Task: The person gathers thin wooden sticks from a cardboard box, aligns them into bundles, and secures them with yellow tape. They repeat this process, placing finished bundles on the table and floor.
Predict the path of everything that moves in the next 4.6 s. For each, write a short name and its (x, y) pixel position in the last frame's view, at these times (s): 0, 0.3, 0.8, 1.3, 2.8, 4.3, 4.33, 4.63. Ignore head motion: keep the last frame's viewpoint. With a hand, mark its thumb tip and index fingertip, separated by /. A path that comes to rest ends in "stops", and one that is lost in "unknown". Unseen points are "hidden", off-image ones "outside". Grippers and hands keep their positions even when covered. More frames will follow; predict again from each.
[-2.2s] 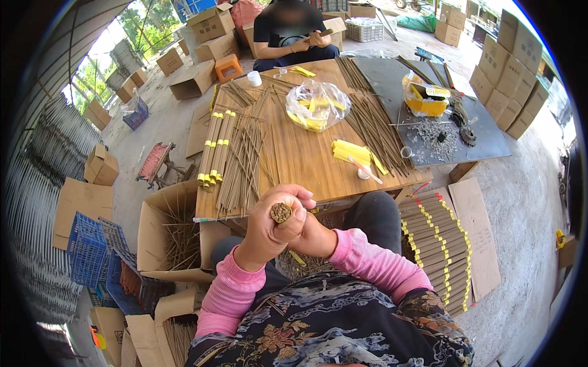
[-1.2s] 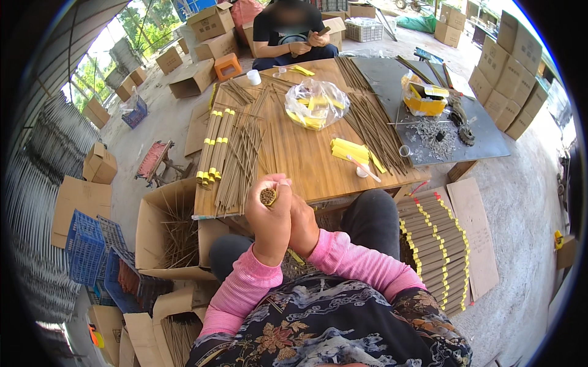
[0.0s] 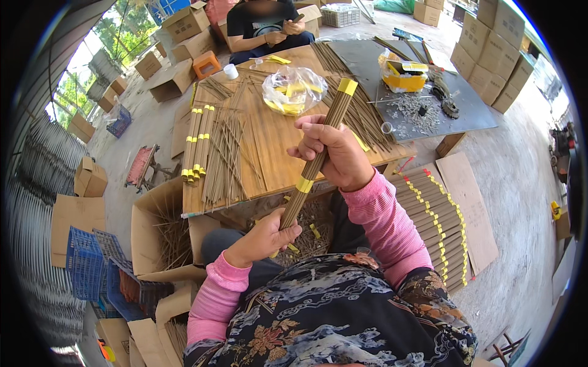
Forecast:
stick bundle with yellow tape bands: (311, 172) (294, 157) (306, 155) (292, 151) (433, 167) hidden hidden hidden
left hand: (301, 228)/(295, 226) (295, 220)/(291, 221) (306, 218)/(299, 218) (301, 204)/(299, 207) (329, 201)/(329, 190) (187, 241)/(189, 239) (179, 250)/(181, 247) (183, 324)/(183, 322)
right hand: (313, 123)/(300, 123) (312, 157)/(292, 143) (295, 169)/(294, 159) (301, 155)/(291, 140) (420, 181)/(416, 174) (438, 218)/(436, 222) (434, 210)/(432, 214) (393, 163)/(392, 168)

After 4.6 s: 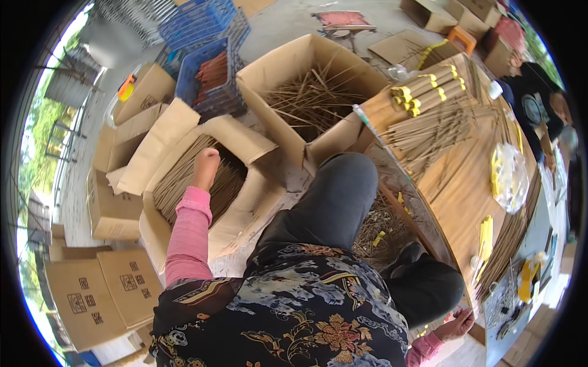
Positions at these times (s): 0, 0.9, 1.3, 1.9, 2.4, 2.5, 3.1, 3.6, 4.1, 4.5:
bunch of loose thin wooden sticks: hidden hidden hidden (217, 199) (214, 196) (208, 193) (167, 157) (236, 116) (422, 184) (449, 211)
left hand: (220, 157)/(222, 155) (213, 203)/(212, 198) (216, 203)/(215, 199) (218, 204)/(217, 197) (214, 202)/(214, 194) (212, 199)/(211, 190) (172, 137)/(170, 137) (241, 71)/(236, 71) (444, 143)/(439, 145) (480, 128)/(481, 139)
right hand: (471, 311)/(466, 309) (477, 273)/(473, 274) (473, 275)/(468, 277) (471, 276)/(467, 277) (470, 278)/(467, 279) (469, 278)/(466, 278) (464, 276)/(461, 275) (429, 226)/(426, 217) (395, 239)/(395, 224) (414, 275)/(406, 256)

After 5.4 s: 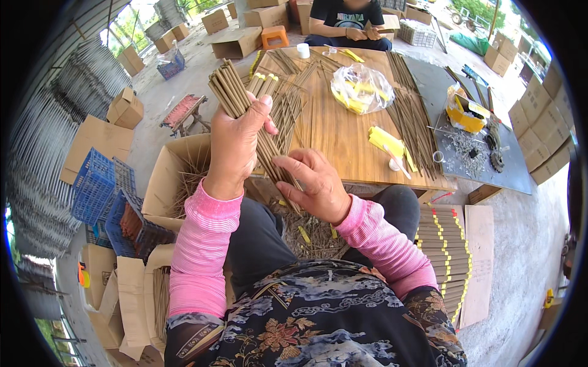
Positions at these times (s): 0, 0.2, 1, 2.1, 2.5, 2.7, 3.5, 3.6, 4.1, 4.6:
bunch of loose thin wooden sticks: (260, 140) (255, 139) (255, 147) (261, 152) (268, 162) (256, 169) (215, 183) (213, 185) stops
left hand: (267, 99)/(259, 102) (256, 96)/(249, 99) (246, 95)/(242, 96) (251, 96)/(254, 102) (237, 110)/(248, 115) (219, 137)/(230, 129) (195, 180)/(197, 171) (196, 179)/(198, 170) (196, 182)/(201, 168) (186, 181)/(189, 172)
right hand: (288, 186)/(283, 163) (289, 192)/(288, 171) (284, 194)/(281, 169) (300, 193)/(288, 186) (286, 198)/(282, 201) (276, 197)/(275, 202) (230, 201)/(229, 195) (230, 203)/(228, 196) unknown

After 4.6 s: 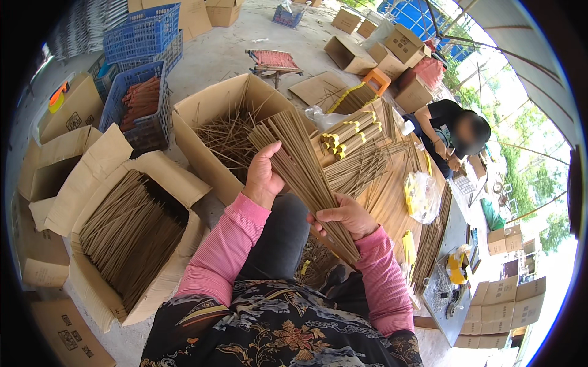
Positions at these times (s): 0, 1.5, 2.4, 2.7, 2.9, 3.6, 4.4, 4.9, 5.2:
bunch of loose thin wooden sticks: (309, 182) (317, 190) (332, 210) (356, 189) (411, 184) (410, 203) (388, 215) (384, 215) (391, 235)
left hand: (278, 142)/(287, 137) (311, 170)/(323, 162) (333, 164)/(347, 167) (377, 169)/(376, 166) (425, 179)/(423, 176) (425, 220)/(425, 212) (412, 199)/(409, 195) (407, 194)/(401, 196) (425, 192)/(421, 194)
right hand: (320, 215)/(314, 201) (335, 206)/(323, 199) (346, 214)/(330, 214) (347, 244)/(340, 233) (370, 255)/(381, 230) (383, 222)/(399, 214) (362, 241)/(361, 235) (353, 247)/(356, 244) (363, 268)/(360, 258)

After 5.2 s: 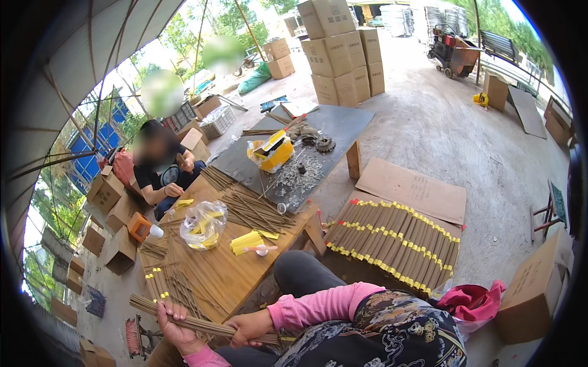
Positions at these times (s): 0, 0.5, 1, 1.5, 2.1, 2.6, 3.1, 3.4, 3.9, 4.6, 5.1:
bunch of loose thin wooden sticks: (202, 326) (201, 323) (196, 317) (197, 319) (199, 322) (208, 317) (199, 312) (201, 319) (200, 313) (194, 317) (190, 327)
left hand: (159, 303)/(163, 305) (169, 300)/(173, 303) (178, 301)/(179, 304) (174, 304)/(177, 308) (175, 310)/(179, 315) (183, 301)/(188, 304) (193, 303)/(198, 306) (183, 302)/(189, 308) (186, 302)/(186, 303) (180, 306)/(181, 306) (171, 318)/(169, 313)
right hand: (236, 346)/(233, 341) (244, 347)/(248, 342) (236, 338)/(239, 334) (238, 337)/(239, 333) (240, 341)/(238, 335) (251, 335)/(250, 329) (246, 339)/(245, 328) (242, 343)/(243, 336) (239, 334)/(239, 325) (237, 327)/(235, 315) (222, 328)/(223, 325)

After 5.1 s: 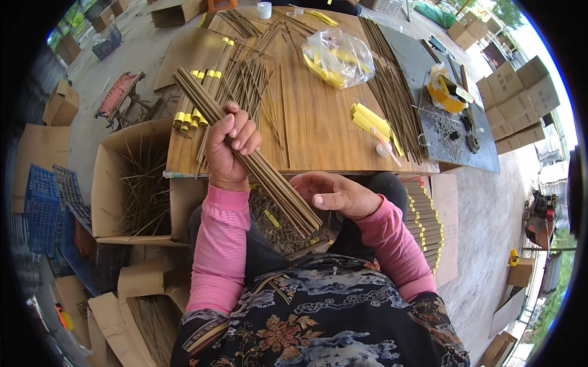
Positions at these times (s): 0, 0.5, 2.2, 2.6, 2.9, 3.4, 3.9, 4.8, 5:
bunch of loose thin wooden sticks: (248, 154) (258, 158) (223, 150) (223, 151) (231, 153) (243, 163) (260, 156) (254, 151) (258, 160)
single thin wooden stick: hidden hidden (311, 185) (173, 119) hidden hidden hidden hidden hidden
left hand: (230, 117)/(233, 107) (237, 110)/(238, 110) (187, 116)/(190, 114) (196, 118)/(199, 118) (207, 116)/(210, 115) (216, 113)/(219, 119) (251, 118)/(248, 120) (249, 116)/(248, 123) (246, 115)/(246, 120)
right hand: (314, 205)/(292, 187) (303, 196)/(288, 207) (378, 228)/(382, 225) (279, 166)/(272, 164) (249, 159)/(249, 146) (271, 216)/(278, 215) (278, 213)/(283, 210) (277, 202)/(291, 199) (276, 211)/(282, 215)

